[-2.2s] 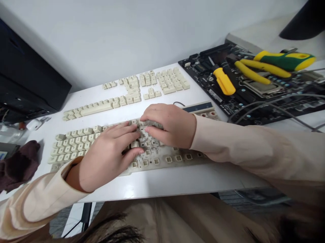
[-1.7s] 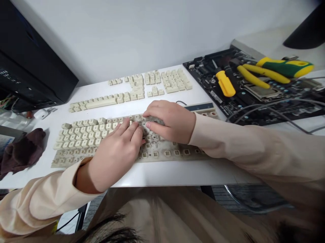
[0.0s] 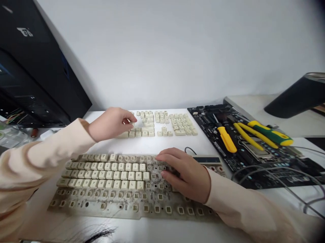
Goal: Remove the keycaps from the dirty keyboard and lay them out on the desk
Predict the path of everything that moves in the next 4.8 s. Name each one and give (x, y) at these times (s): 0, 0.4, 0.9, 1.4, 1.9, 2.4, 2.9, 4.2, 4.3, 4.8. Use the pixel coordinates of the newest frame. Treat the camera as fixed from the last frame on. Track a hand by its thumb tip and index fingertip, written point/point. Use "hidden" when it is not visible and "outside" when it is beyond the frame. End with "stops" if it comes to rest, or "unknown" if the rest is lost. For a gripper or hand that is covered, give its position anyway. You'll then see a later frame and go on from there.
cream keycap: (132, 125) (135, 125) (139, 125) stops
left hand: (132, 125)/(135, 123) (136, 124)/(140, 123) (139, 124)/(140, 125) (140, 125)/(141, 125) (140, 125)/(141, 124) (141, 125)/(142, 124) (141, 125)/(141, 125) (120, 156)/(120, 160) (120, 155)/(118, 160) (121, 152)/(116, 160)

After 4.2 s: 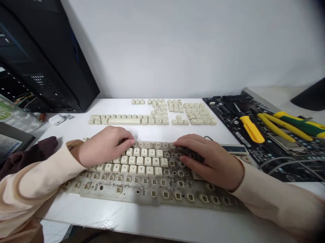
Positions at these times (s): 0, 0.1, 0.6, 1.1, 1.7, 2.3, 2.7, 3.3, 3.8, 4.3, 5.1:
left hand: (135, 140)/(133, 146) (134, 140)/(131, 146) (135, 137)/(130, 146) (139, 132)/(127, 143) (135, 125)/(130, 141) (138, 132)/(128, 143) (137, 129)/(129, 142) (138, 129)/(128, 141) (138, 135)/(133, 140) (143, 132)/(137, 137) (141, 131)/(136, 137)

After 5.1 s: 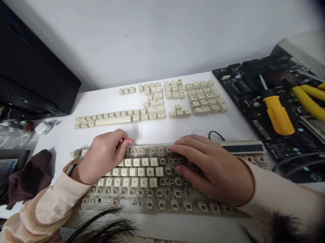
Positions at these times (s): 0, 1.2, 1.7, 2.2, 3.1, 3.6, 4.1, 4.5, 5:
cream keycap: (121, 141) (97, 145) (108, 130) (113, 111) (114, 93) stops
left hand: (129, 139)/(125, 145) (98, 125)/(104, 137) (108, 137)/(112, 126) (116, 118)/(121, 106) (114, 96)/(115, 92) (114, 96)/(117, 92) (114, 96)/(116, 92) (104, 86)/(107, 85) (38, 147)/(53, 165)
right hand: (179, 161)/(168, 151) (179, 165)/(168, 155) (181, 165)/(167, 156) (183, 165)/(168, 156) (184, 159)/(167, 152) (183, 160)/(166, 152) (181, 161)/(167, 152) (180, 160)/(165, 151) (166, 160)/(160, 152)

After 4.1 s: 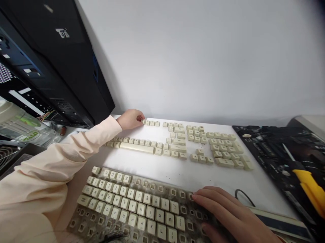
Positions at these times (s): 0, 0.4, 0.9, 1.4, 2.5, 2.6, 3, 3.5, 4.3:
cream keycap: (127, 180) (127, 180) (127, 180) hidden hidden hidden hidden hidden (111, 167)
left hand: (141, 124)/(144, 120) (139, 115)/(140, 114) (114, 168)/(99, 181) (122, 206)/(121, 169) (123, 204)/(122, 172) (123, 205)/(123, 172) (122, 205)/(123, 171) (123, 206)/(122, 169) (113, 196)/(116, 168)
right hand: (207, 216)/(191, 200) (206, 215)/(190, 198) (196, 211)/(187, 198) (118, 165)/(126, 167) (118, 171)/(116, 160) (119, 171)/(117, 162) (119, 171)/(129, 178) (123, 170)/(131, 179) (95, 166)/(113, 171)

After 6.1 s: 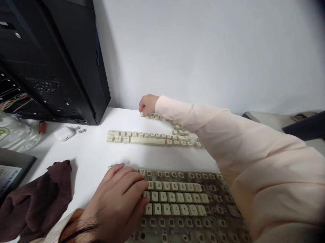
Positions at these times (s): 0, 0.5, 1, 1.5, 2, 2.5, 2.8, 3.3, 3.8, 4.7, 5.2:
cream keycap: (142, 173) (142, 173) (142, 173) (142, 171) (142, 170) (141, 168) (146, 166) (142, 103) (136, 114) stops
left hand: (142, 193)/(150, 189) (143, 192)/(151, 188) (138, 183)/(134, 160) (146, 192)/(139, 168) (147, 194)/(138, 171) (144, 189)/(138, 167) (136, 181)/(134, 160) (137, 189)/(141, 173) (139, 189)/(142, 177) (137, 186)/(138, 166) (137, 186)/(132, 161)
right hand: (146, 114)/(140, 112) (145, 116)/(140, 112) (142, 146)/(148, 158) (134, 171)/(140, 173) (134, 171)/(142, 173) (131, 172)/(143, 172) (142, 176)/(141, 166) (142, 109)/(139, 105) (134, 113)/(136, 110) (136, 110)/(135, 106) (134, 174)/(136, 176)

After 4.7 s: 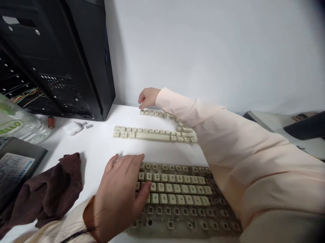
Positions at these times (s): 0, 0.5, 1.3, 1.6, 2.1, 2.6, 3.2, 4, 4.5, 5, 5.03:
cream keycap: (141, 166) (141, 166) (141, 164) (144, 166) (149, 154) (145, 97) (135, 111) (137, 111) stops
left hand: (144, 177)/(145, 159) (144, 177)/(138, 154) (151, 184)/(143, 163) (151, 186)/(142, 166) (146, 180)/(140, 158) (141, 174)/(137, 153) (143, 176)/(141, 155) (141, 174)/(135, 149) (139, 176)/(124, 150) (133, 177)/(128, 152) (134, 177)/(129, 152)
right hand: (141, 107)/(140, 103) (141, 167)/(143, 169) (139, 165)/(144, 169) (139, 168)/(145, 171) (145, 158)/(143, 152) (144, 104)/(140, 100) (133, 111)/(134, 108) (137, 112)/(136, 109) (131, 146)/(140, 157) (130, 165)/(134, 171) (130, 165)/(134, 171)

